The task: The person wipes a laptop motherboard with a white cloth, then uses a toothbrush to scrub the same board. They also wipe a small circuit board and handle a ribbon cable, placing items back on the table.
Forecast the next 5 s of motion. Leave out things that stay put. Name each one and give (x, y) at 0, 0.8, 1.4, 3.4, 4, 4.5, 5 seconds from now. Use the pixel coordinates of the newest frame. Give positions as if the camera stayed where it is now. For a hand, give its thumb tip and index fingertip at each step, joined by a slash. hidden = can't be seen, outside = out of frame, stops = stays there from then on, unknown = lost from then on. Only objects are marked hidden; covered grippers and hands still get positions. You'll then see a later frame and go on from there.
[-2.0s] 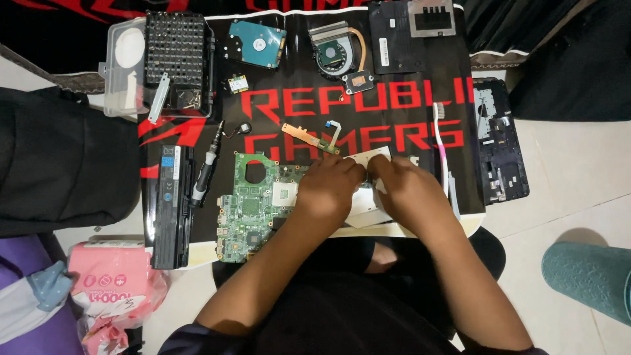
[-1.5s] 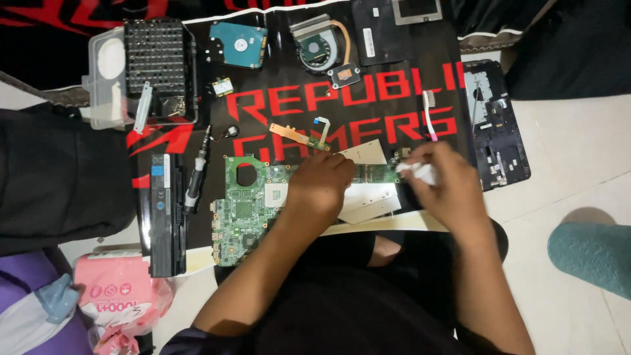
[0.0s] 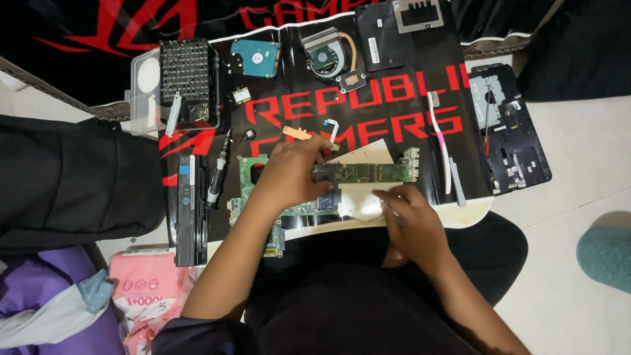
green laptop motherboard: (296, 202) (243, 188) (345, 194) (359, 165) (335, 175) (314, 182) (323, 174)
crumpled white cloth: hidden (386, 135) (399, 112) (411, 87) stops
small wireless card with white label: (242, 95) (242, 95) (242, 95) (242, 95) (242, 95) (258, 137) (279, 190)
left hand: (325, 191)/(330, 149) (192, 155)/(151, 119) (305, 213)/(284, 191) (288, 231)/(305, 210) (252, 237)/(222, 208) (243, 231)/(216, 198) (268, 225)/(253, 186)
right hand: (385, 204)/(376, 197) (390, 140)/(383, 127) (418, 108)/(399, 110) (400, 155)/(403, 127) (251, 115)/(245, 109) (245, 117)/(236, 106) (267, 202)/(256, 189)

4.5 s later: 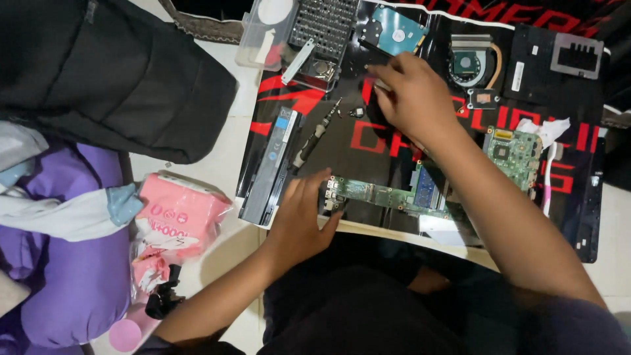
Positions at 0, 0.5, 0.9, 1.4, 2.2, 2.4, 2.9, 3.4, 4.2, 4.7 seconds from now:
green laptop motherboard: (449, 195) (465, 191) (465, 188) (469, 189) (470, 189) (469, 190) (469, 189) (471, 191) (491, 187) (475, 193)
small wireless card with white label: (380, 119) (395, 187) (391, 195) stops
left hand: (338, 213)/(330, 170) (360, 215)/(368, 171) (371, 208)/(375, 169) (375, 208)/(378, 168) (377, 204)/(380, 171) (377, 205)/(380, 171) (377, 205)/(384, 172) (388, 210)/(388, 174) (386, 202)/(391, 177) (386, 205)/(390, 177)
right hand: (378, 94)/(375, 79) (386, 195)/(382, 179) (396, 204)/(391, 189) (389, 201)/(389, 192) (388, 205)/(388, 195) (387, 204)/(388, 198) (386, 205)/(387, 200) (399, 101)/(393, 100) (404, 173)/(406, 169) (397, 189)/(399, 191)

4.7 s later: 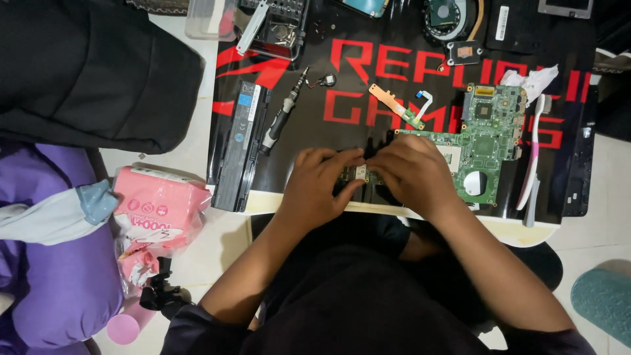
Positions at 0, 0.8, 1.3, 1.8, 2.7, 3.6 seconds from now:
gray and black precision screwdriver: (283, 111) (283, 111) (283, 111) (283, 111) (292, 102) (285, 116)
left hand: (360, 180)/(361, 151) (360, 179)/(360, 148) (360, 179)/(361, 148) (321, 148)/(318, 119) (313, 135)/(301, 107) (371, 178)/(372, 153)
right hand: (371, 163)/(372, 165) (378, 162)/(373, 166) (378, 167)/(371, 166) (377, 170)/(370, 166) (370, 177)/(371, 168) (409, 174)/(409, 165)

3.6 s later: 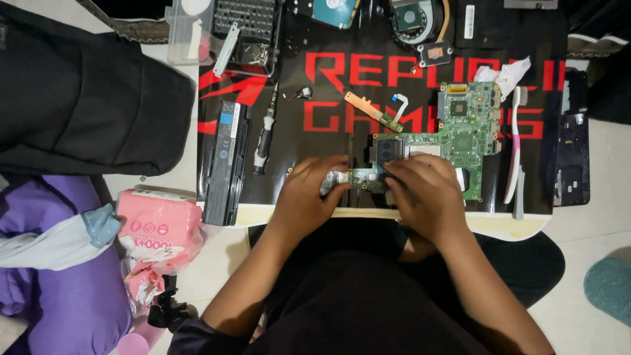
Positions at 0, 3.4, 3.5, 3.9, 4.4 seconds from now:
red-handled screwdriver: hidden hidden hidden (604, 163) (618, 187)
right hand: (385, 177)/(384, 168) (516, 173)/(516, 163) (540, 174)/(540, 158) (534, 200)/(547, 171) (606, 189)/(610, 178)

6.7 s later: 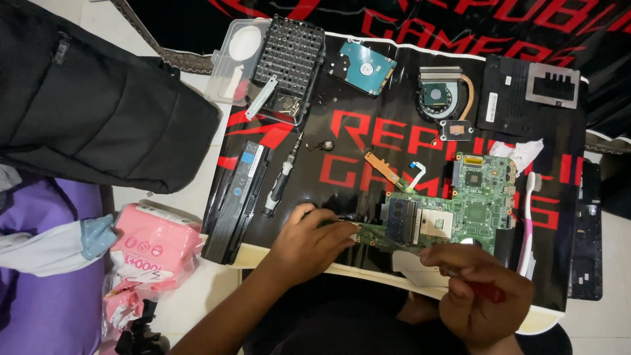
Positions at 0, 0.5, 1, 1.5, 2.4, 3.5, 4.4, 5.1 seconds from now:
green laptop motherboard: (435, 223) (434, 224) (478, 196) (488, 204) (478, 207) (486, 208) (503, 200) (494, 192)
red-handled screwdriver: (458, 277) (457, 274) (374, 233) (383, 228) (401, 215) (399, 204) (424, 208) (433, 208)
left hand: (352, 237)/(353, 229) (352, 238)/(354, 230) (353, 231)/(360, 223) (361, 231)/(364, 219) (360, 233)/(363, 211) (360, 235)/(372, 196) (388, 251)/(392, 206) (386, 218)/(366, 211)
right hand: (461, 277)/(471, 272) (453, 273)/(466, 267) (376, 243)/(376, 225) (384, 235)/(394, 216) (391, 211)/(386, 202) (396, 207)/(385, 198) (417, 212)/(418, 192) (415, 209)/(441, 203)

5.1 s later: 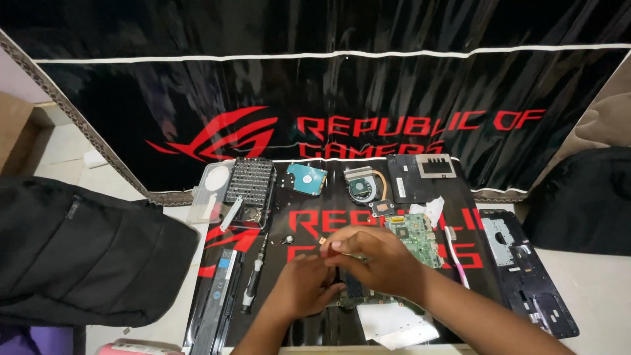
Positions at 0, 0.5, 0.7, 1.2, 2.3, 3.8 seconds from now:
green laptop motherboard: (410, 247) (408, 250) (406, 251) (402, 241) (405, 247) (390, 271)
red-handled screwdriver: (328, 251) (327, 255) (332, 252) (337, 258) (355, 268) (441, 245)
left hand: (341, 288)/(323, 286) (340, 287)/(324, 287) (340, 287)/(325, 286) (340, 282)/(325, 278) (340, 303)/(334, 271) (377, 304)/(372, 251)
right hand: (330, 260)/(337, 250) (332, 266)/(332, 252) (336, 264)/(334, 246) (332, 266)/(335, 258) (355, 277)/(360, 267) (437, 252)/(457, 241)

